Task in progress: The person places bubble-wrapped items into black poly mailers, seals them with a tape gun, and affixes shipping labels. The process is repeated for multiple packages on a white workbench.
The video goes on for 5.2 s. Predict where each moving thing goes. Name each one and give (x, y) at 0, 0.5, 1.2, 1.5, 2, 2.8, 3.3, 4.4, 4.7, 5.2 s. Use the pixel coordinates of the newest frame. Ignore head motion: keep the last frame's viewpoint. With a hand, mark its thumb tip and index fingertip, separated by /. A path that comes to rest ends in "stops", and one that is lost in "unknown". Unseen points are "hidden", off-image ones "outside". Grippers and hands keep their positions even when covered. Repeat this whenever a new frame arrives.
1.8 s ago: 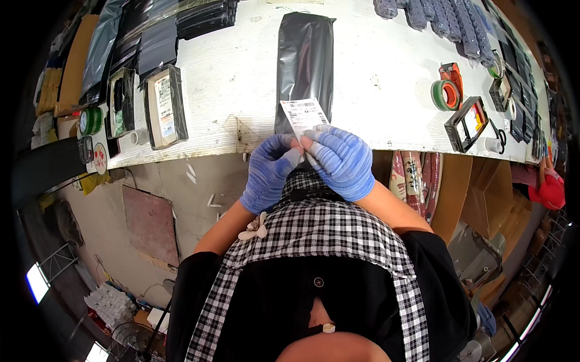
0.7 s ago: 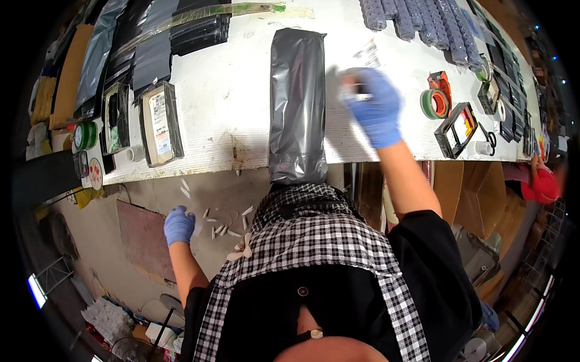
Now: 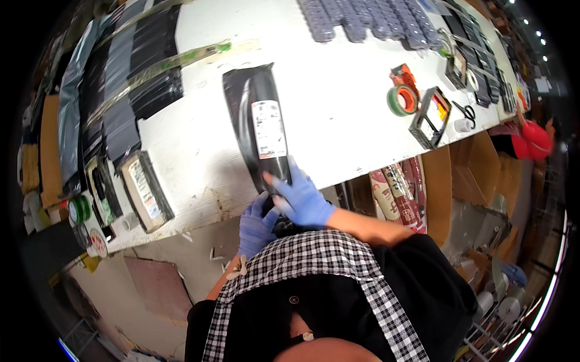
black poly mailer: (259, 129) (263, 139) (262, 157) (262, 157) (265, 160) (258, 163) (261, 157) (263, 90) hidden hidden
white shipping label: (268, 129) (263, 137) (270, 147) (270, 147) (272, 144) (271, 140) (270, 137) (258, 100) hidden hidden
orange tape gun: (403, 91) (389, 96) (331, 203) (305, 228) (301, 216) (267, 218) (286, 216) (344, 135) stops
bubble-wrapped roll: (315, 18) (315, 18) (315, 18) (315, 18) (315, 18) (315, 18) (315, 18) (315, 18) (315, 18) (303, 2)
left hand: (281, 225)/(280, 200) (279, 219)/(275, 203) (290, 198)/(303, 201) (265, 220)/(266, 221) (241, 211)/(212, 192) (250, 222)/(236, 208) (245, 215)/(245, 208) (253, 185)/(248, 154) (271, 145)/(267, 121) (239, 138)/(232, 125)
right hand: (276, 202)/(269, 175) (392, 98)/(404, 86) (331, 211)/(340, 190) (314, 236)/(310, 213) (312, 223)/(307, 204) (283, 233)/(273, 202) (298, 228)/(286, 209) (267, 204)/(258, 187) outside (313, 37)/(326, 16)

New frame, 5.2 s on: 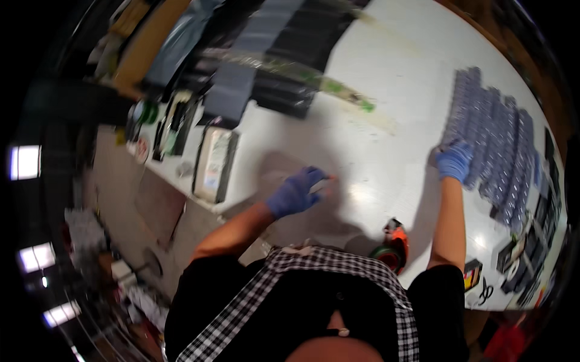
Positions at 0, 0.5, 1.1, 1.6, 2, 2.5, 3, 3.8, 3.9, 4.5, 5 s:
bubble-wrapped roll: (457, 113) (444, 117) (444, 125) (438, 132) (438, 132) (432, 161) (401, 228) (348, 202) (338, 201) (328, 213) (336, 201)
black poly mailer: (304, 54) (304, 54) (304, 55) (301, 58) (300, 57) (201, 42) (412, 122) (392, 123) (375, 134) (377, 150) (372, 134)
left hand: (324, 193)/(328, 177) (305, 83)/(303, 65) (297, 84)/(294, 84) (280, 85)/(282, 78) (276, 82)/(274, 79) outside (371, 164)/(372, 158) (350, 170)/(349, 153) (336, 186)/(336, 171) (331, 224)/(328, 198) (339, 202)/(328, 183)
right hand: (440, 148)/(463, 139) (412, 158)/(439, 149) (409, 161)/(441, 152) (407, 163)/(439, 153) (406, 164)/(439, 152) (435, 202)/(424, 179) (355, 308)/(388, 273) (336, 229)/(363, 214) (356, 207)/(384, 202) (444, 280)/(444, 281) (440, 277)/(442, 276)

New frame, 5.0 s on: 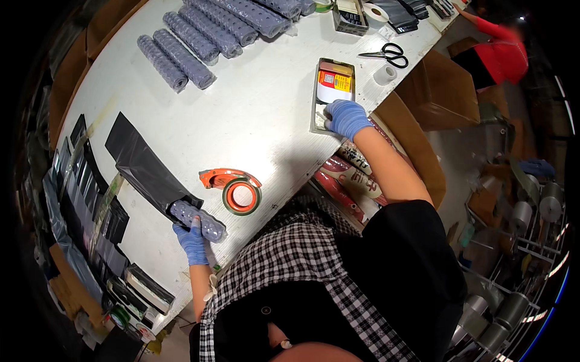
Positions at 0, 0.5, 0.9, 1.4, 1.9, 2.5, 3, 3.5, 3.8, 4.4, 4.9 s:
black poly mailer: (148, 169) (145, 170) (132, 186) (138, 184) (140, 201) (159, 233) (165, 233) (159, 244) (155, 237) (194, 254) (179, 270)
small white packet: (326, 115) (337, 107) (190, 222) hidden hidden hidden hidden hidden hidden hidden hidden
left hand: (195, 215)/(183, 215) (182, 217)/(178, 214) (170, 212)/(164, 211) (191, 215)/(187, 212) (193, 237)/(195, 236) (211, 261)/(217, 264) (215, 262)/(216, 257) (196, 247)/(195, 243) (197, 253)/(198, 251) (239, 270)/(241, 269) (160, 295)/(153, 293)
right hand: (328, 121)/(332, 117) (336, 104)/(340, 101) (205, 219)/(203, 216) (235, 244)/(220, 232) (212, 244)/(201, 232) (251, 241)/(244, 233) (216, 269)/(214, 263) (224, 229)/(213, 229) (223, 236)/(216, 234) (255, 249)/(265, 250) (246, 274)/(228, 266)

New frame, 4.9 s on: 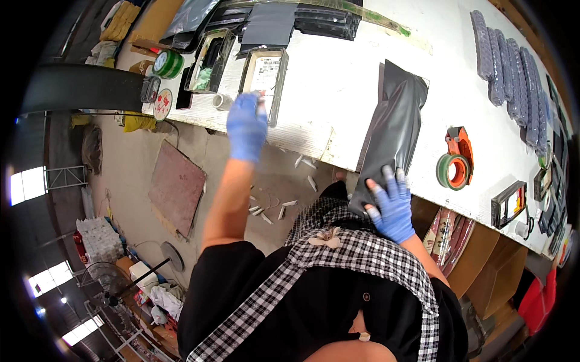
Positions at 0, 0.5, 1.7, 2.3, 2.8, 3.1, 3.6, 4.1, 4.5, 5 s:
orange tape gun: (456, 159) (456, 159) (456, 159) (456, 159) (456, 159) (456, 159) (456, 159) (456, 159) (428, 191) (377, 212)
black poly mailer: (392, 136) (390, 125) (424, 148) (424, 148) (424, 148) (424, 148) (403, 139) (376, 130) (423, 151) (398, 152)
white shipping label: (266, 80) (265, 75) (413, 169) (403, 174) (385, 186) (466, 151) (410, 119) (365, 120) (389, 128) (382, 125)
white label backing paper: hidden hidden hidden hidden (383, 196) (261, 166) hidden hidden hidden hidden
left hand: (264, 106)/(261, 94) (267, 95)/(259, 96) (373, 193)/(372, 190) (375, 193)/(374, 189) (369, 196)/(369, 192) (243, 165)/(238, 164) (348, 207)/(347, 196) (316, 175)/(316, 175) (356, 177)/(358, 173) (318, 163)/(322, 166)
right hand: (368, 205)/(372, 183) (363, 196)/(363, 180) (408, 177)/(409, 165) (404, 176)/(418, 161) (396, 190)/(393, 187) (475, 157)/(476, 156) (386, 126)/(410, 102) (456, 169)/(479, 158) (431, 201)/(442, 180) (383, 227)/(394, 206)

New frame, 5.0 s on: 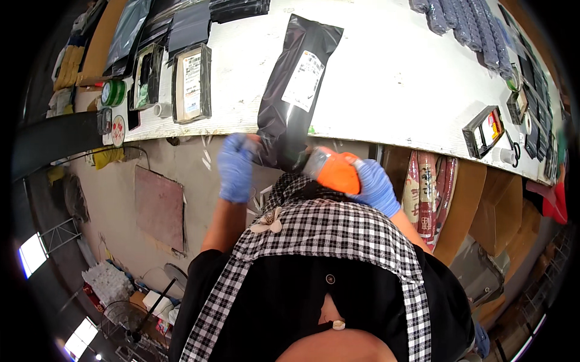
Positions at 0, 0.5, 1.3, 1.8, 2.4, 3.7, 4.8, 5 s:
orange tape gun: (333, 170) (328, 161) (276, 156) (271, 149) (298, 161) (412, 96) stops
black poly mailer: (295, 93) (295, 89) (263, 88) (259, 91) (275, 97) (301, 32) hidden hidden
white shipping label: (304, 81) (310, 82) hidden hidden hidden (288, 59) hidden hidden
bubble-wrapped roll: (419, 5) (419, 5) (419, 5) (419, 5) (419, 5) (419, 5) outside outside
left hand: (254, 138)/(258, 139) (294, 163)/(273, 138) (281, 161)/(247, 147) (274, 150)/(248, 146) (259, 153)/(254, 147) (300, 128)/(286, 108) (237, 14)/(236, 4) (224, 11)/(225, 5)
right hand: (346, 184)/(348, 159) (341, 175)/(342, 150) (291, 175)/(289, 141) (284, 166)/(286, 135) (310, 177)/(298, 151) (297, 148)/(303, 114) (395, 9)/(412, 8) (388, 23)/(404, 18)

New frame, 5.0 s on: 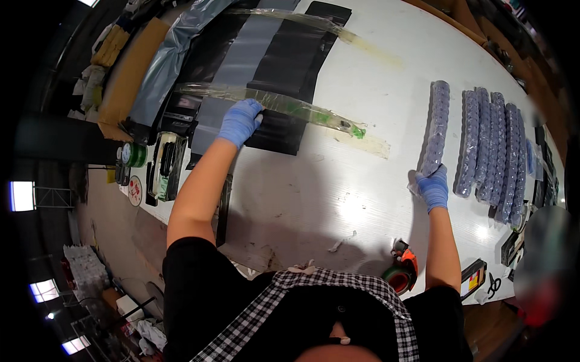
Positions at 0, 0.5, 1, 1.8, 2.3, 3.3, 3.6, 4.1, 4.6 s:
bubble-wrapped roll: (436, 129) (434, 129) (434, 129) (432, 127) (431, 127) (352, 246) (360, 259) (353, 241) (337, 250)
black poly mailer: (292, 74) (289, 76) (289, 76) (283, 74) (283, 81) (383, 143) (384, 150) (388, 137) (359, 168)
left hand: (258, 117)/(261, 108) (257, 116)/(257, 112) (253, 113)/(253, 110) (250, 112)/(249, 108) (238, 118)/(238, 111) (351, 184)/(350, 181) (356, 194)/(356, 189) (360, 197)/(357, 172) (322, 239)/(321, 222)
right hand: (416, 172)/(434, 165) (414, 173)/(436, 165) (415, 174)/(436, 165) (413, 172)/(435, 163) (412, 172)/(433, 163) (351, 299)/(366, 278) (344, 310)/(368, 287) (351, 266)/(368, 247) (355, 244)/(360, 239)

